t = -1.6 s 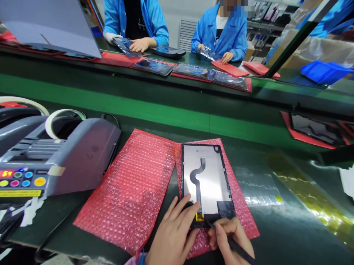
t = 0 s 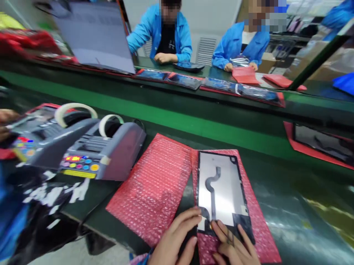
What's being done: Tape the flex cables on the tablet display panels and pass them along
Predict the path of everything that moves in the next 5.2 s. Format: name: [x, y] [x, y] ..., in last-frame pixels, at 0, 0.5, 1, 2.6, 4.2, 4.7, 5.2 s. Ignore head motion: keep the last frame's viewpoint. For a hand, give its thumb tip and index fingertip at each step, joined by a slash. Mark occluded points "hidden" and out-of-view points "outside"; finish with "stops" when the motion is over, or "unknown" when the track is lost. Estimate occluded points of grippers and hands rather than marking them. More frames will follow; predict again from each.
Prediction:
black tweezers: hidden hidden [261, 228] [184, 190] hidden hidden [303, 139]
tablet display panel: [324, 144] [324, 144] [324, 144] [324, 144] [324, 144] [324, 144] [281, 118]
red bubble wrap bag: [318, 147] [318, 147] [318, 147] [318, 147] [318, 147] [318, 147] [272, 124]
white tape strip: hidden [86, 189] [230, 221] hidden hidden hidden hidden
left hand: [190, 237]/[202, 218] [78, 198]/[83, 197] [216, 242]/[221, 228] [131, 195]/[125, 182] [143, 164]/[149, 160] unknown

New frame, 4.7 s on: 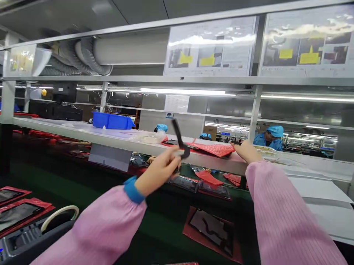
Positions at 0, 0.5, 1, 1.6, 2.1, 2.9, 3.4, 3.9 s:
black tweezers: hidden [242, 250] [228, 251] [212, 240] outside outside outside outside
tablet display panel: [211, 230] [217, 228] [208, 228] [194, 221] outside outside outside outside
red bubble wrap bag: [211, 235] [214, 233] [207, 233] [185, 225] outside outside outside outside

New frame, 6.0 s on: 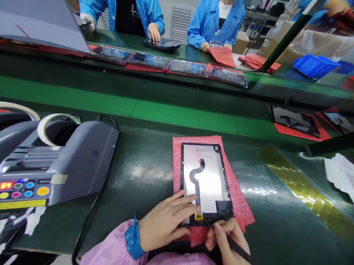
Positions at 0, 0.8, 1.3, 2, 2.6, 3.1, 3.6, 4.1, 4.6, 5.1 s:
black tweezers: [232, 244] [232, 246] [251, 223] [234, 182] [243, 146] [248, 129] [247, 120] [248, 164] [262, 182] [264, 185]
tablet display panel: [206, 183] [206, 183] [206, 184] [204, 190] [189, 79] [197, 78] stops
red bubble wrap bag: [204, 188] [204, 188] [206, 187] [201, 188] [186, 81] [192, 81] stops
tablet display panel: [295, 121] [295, 121] [295, 121] [295, 121] [295, 121] [249, 117] [236, 134] [209, 170] [222, 170] [206, 179]
red bubble wrap bag: [298, 125] [298, 125] [298, 125] [298, 125] [298, 125] [251, 123] [223, 109] [188, 166] [193, 173] [204, 178]
left hand: [191, 234]/[203, 212] [189, 232]/[203, 214] [183, 225]/[206, 218] [188, 221]/[176, 184] unknown
right hand: [217, 224]/[219, 239] [214, 223]/[216, 237] [239, 209]/[240, 209] [219, 178]/[230, 180] [203, 91]/[205, 93] [243, 125]/[245, 125] [242, 115]/[244, 118] [233, 161]/[242, 161] [242, 173]/[252, 177] [254, 175]/[248, 178]

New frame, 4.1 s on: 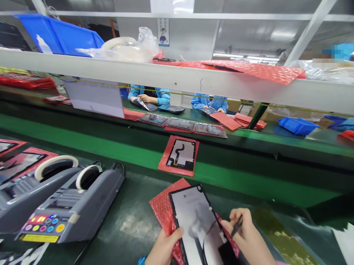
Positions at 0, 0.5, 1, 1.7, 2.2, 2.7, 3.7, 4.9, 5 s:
black tweezers: [237, 226] [257, 256] [259, 260] outside outside hidden outside outside outside
tablet display panel: [199, 228] [214, 231] [194, 239] [191, 238] [191, 230] [192, 231] [194, 237] [201, 233] [197, 236]
red bubble wrap bag: [183, 221] [186, 230] [196, 239] [193, 239] [191, 233] [192, 234] [196, 241] [202, 236] [198, 237]
sheet of yellow tape pieces: [277, 239] [277, 239] [277, 239] [277, 239] [277, 239] [277, 239] [265, 242] [273, 246] [273, 246]
clear plastic backing sheet: [235, 247] [235, 247] [235, 247] [242, 254] outside outside hidden hidden hidden
small yellow tape piece: hidden hidden hidden hidden hidden hidden [250, 231] [218, 256] outside
left hand: [183, 226]/[185, 216] [185, 211]/[184, 209] [157, 214]/[158, 199] [179, 250]/[185, 228] [180, 239]/[187, 220] [182, 239]/[186, 218] [184, 249]/[192, 227] [186, 242]/[191, 219] [178, 247]/[188, 232]
right hand: [222, 221]/[232, 221] [234, 238]/[248, 246] [246, 243]/[243, 248] outside outside unknown

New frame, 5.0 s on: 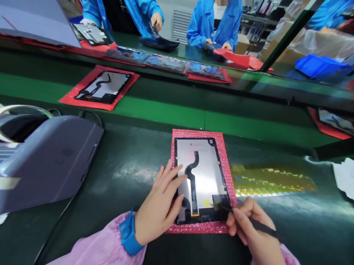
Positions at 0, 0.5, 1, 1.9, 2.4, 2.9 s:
black tweezers: [253, 222] [232, 237] [232, 238] hidden hidden [240, 221]
small yellow tape piece: [209, 203] [196, 215] [198, 217] [198, 217] [198, 217] hidden
left hand: [178, 194]/[189, 180] [183, 217]/[199, 209] [181, 218]/[201, 210] [186, 244]/[201, 232] outside [195, 254]/[202, 226]
right hand: [232, 208]/[237, 222] [208, 218]/[211, 231] [206, 218]/[211, 230] unknown

